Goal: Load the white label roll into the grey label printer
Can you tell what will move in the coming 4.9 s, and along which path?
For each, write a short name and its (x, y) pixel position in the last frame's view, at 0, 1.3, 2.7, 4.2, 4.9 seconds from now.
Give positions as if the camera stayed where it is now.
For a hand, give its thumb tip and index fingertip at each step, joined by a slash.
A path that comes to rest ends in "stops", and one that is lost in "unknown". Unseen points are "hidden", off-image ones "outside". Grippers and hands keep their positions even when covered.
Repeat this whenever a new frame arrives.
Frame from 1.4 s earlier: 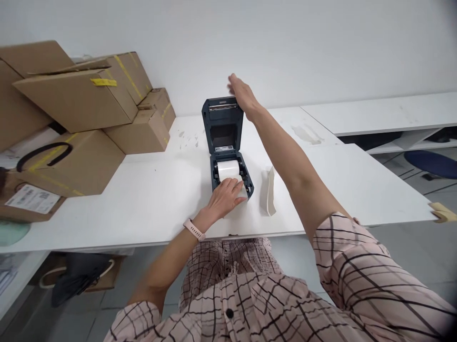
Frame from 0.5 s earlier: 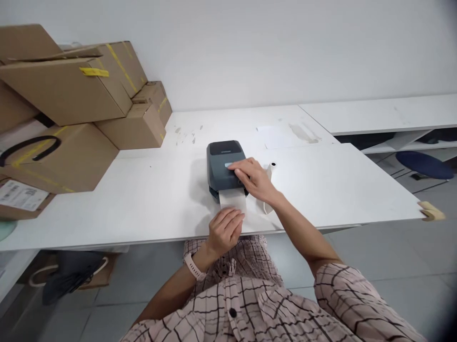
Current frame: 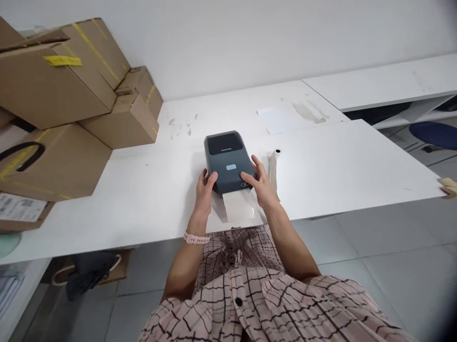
grey label printer: (228, 163) (227, 159) (228, 160) (224, 146) (222, 145)
large white label roll: (239, 206) (236, 209) (239, 205) (257, 135) (253, 144)
left hand: (216, 171)/(211, 164) (242, 213)/(239, 225) (210, 181)/(202, 165) (215, 167)/(214, 157) (212, 167)/(212, 157)
right hand: (241, 172)/(251, 153) (221, 187)/(219, 173) (254, 167)/(250, 154) (258, 135)/(244, 103) (280, 141)/(274, 126)

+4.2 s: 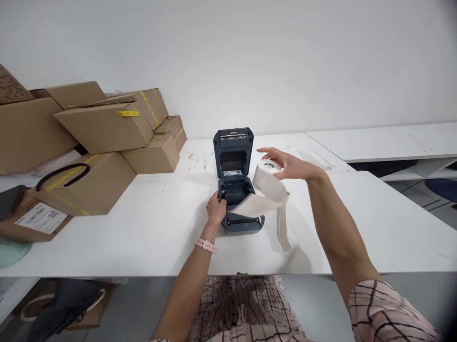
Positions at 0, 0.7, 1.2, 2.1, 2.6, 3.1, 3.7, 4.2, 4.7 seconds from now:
grey label printer: (236, 182) (234, 181) (238, 180) (236, 180) (235, 179) (238, 184) (239, 200) stops
small white paper roll: (286, 196) (286, 196) (255, 190) (237, 202) (237, 203) (238, 202) (238, 202) (245, 235) (243, 235)
left hand: (226, 201)/(226, 191) (223, 201)/(224, 191) (224, 202)/(225, 191) (230, 198)/(223, 189) (238, 208)/(221, 196) (242, 232)/(224, 212) (237, 236)/(238, 247) (252, 237)/(245, 251) (250, 238)/(245, 249)
right hand: (269, 178)/(257, 151) (288, 184)/(283, 170) (255, 197)/(244, 185) (247, 225)/(236, 220) (252, 220)/(242, 208) (261, 125)/(243, 132) (253, 207)/(259, 187) stops

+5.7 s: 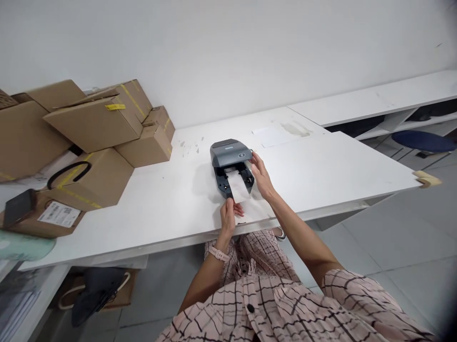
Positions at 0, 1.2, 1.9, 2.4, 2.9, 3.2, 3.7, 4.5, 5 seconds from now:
grey label printer: (232, 166) (226, 156) (226, 154) stops
large white label roll: (250, 154) (250, 154) (250, 154) (250, 154) (249, 153) (242, 143) (230, 166) stops
small white paper roll: (231, 172) (232, 171) (271, 146) (269, 164) stops
left hand: (231, 197)/(239, 207) (224, 172)/(214, 160) (218, 176)/(214, 161) (218, 175)/(214, 162) unknown
right hand: (252, 165)/(251, 152) (232, 170)/(226, 172) (271, 157)/(262, 152) (271, 172)/(267, 163) (252, 159)/(244, 150) (246, 150)/(239, 142) (228, 176)/(222, 167) (231, 188)/(229, 183) (228, 190)/(229, 185)

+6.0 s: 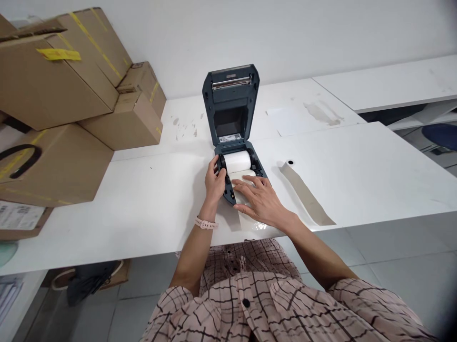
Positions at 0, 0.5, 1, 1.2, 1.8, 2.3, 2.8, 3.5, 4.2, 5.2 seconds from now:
grey label printer: (233, 143) (234, 142) (238, 146) (234, 142) (246, 168) (241, 167) (243, 167) (244, 168) (244, 168) (238, 146)
large white label roll: (237, 162) (238, 161) (238, 162) (240, 162) (256, 216) (256, 216) (256, 216) (254, 218) (255, 215) (255, 215)
left hand: (224, 168)/(219, 154) (224, 166)/(218, 154) (263, 212)/(262, 193) (264, 223)/(267, 202) (244, 217)/(232, 200) (235, 183)/(219, 168) (239, 204)/(221, 195) (246, 214)/(241, 222) (228, 197)/(217, 179) (221, 159)/(207, 146)
right hand: (233, 207)/(232, 190) (227, 215)/(227, 189) (283, 120)/(267, 126) (268, 21)/(243, 50) (265, 177)/(251, 173) (259, 180)/(264, 159) (260, 181)/(264, 159) (257, 183)/(257, 165) (278, 181)/(275, 167) (265, 121)/(270, 91)

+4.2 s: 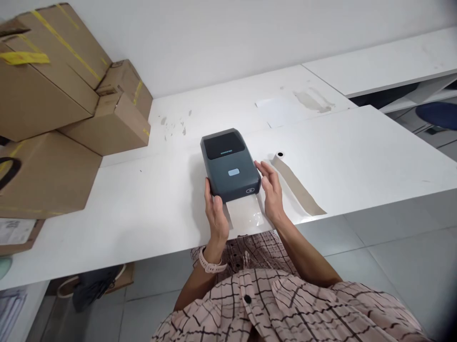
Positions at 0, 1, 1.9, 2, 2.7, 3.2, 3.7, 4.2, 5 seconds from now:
grey label printer: (230, 166) (222, 145) (224, 141) (224, 140) (226, 144) (224, 141) stops
large white label roll: (244, 213) (244, 213) (223, 161) (223, 162) (254, 143) stops
small white paper roll: (279, 157) (279, 157) (279, 157) (279, 157) (279, 157) (275, 163) (222, 163) (217, 168) (223, 168)
left hand: (216, 197)/(206, 180) (207, 159)/(193, 146) (217, 170)/(204, 152) (217, 170)/(204, 152) (216, 170)/(203, 152) (217, 170)/(203, 152) (217, 170)/(203, 151) (219, 169)/(204, 151) (220, 167)/(204, 152)
right hand: (265, 177)/(262, 163) (242, 117)/(247, 85) (224, 173)/(207, 150) (227, 174)/(204, 149) (252, 147)/(248, 125) (279, 169)/(270, 166) (225, 165)/(216, 158) (239, 198)/(226, 189) (257, 105)/(250, 81)

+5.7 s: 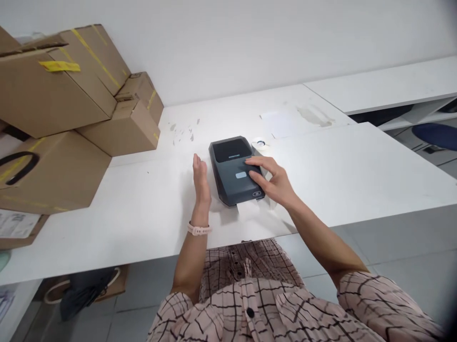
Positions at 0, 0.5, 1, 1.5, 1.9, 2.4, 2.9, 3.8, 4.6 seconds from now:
grey label printer: (236, 171) (238, 168) (237, 171) (236, 169) (236, 168) (238, 165) (228, 149) stops
small white paper roll: (248, 208) (248, 208) (248, 208) (249, 208) (246, 209) (234, 171) (234, 171) (304, 151) (283, 160)
left hand: (201, 161)/(194, 152) (256, 164)/(235, 136) (237, 210)/(237, 207) (256, 206)/(258, 227) (252, 207)/(258, 231) (211, 174)/(208, 168) (225, 164)/(204, 148) (221, 163)/(205, 145) (221, 164)/(203, 145)
right hand: (252, 169)/(245, 162) (252, 174)/(251, 151) (253, 175)/(248, 163) (248, 182)/(242, 174) (240, 184)/(237, 184) (270, 166)/(273, 135) (233, 147)/(224, 143) (301, 158)/(294, 149) (260, 156)/(253, 144)

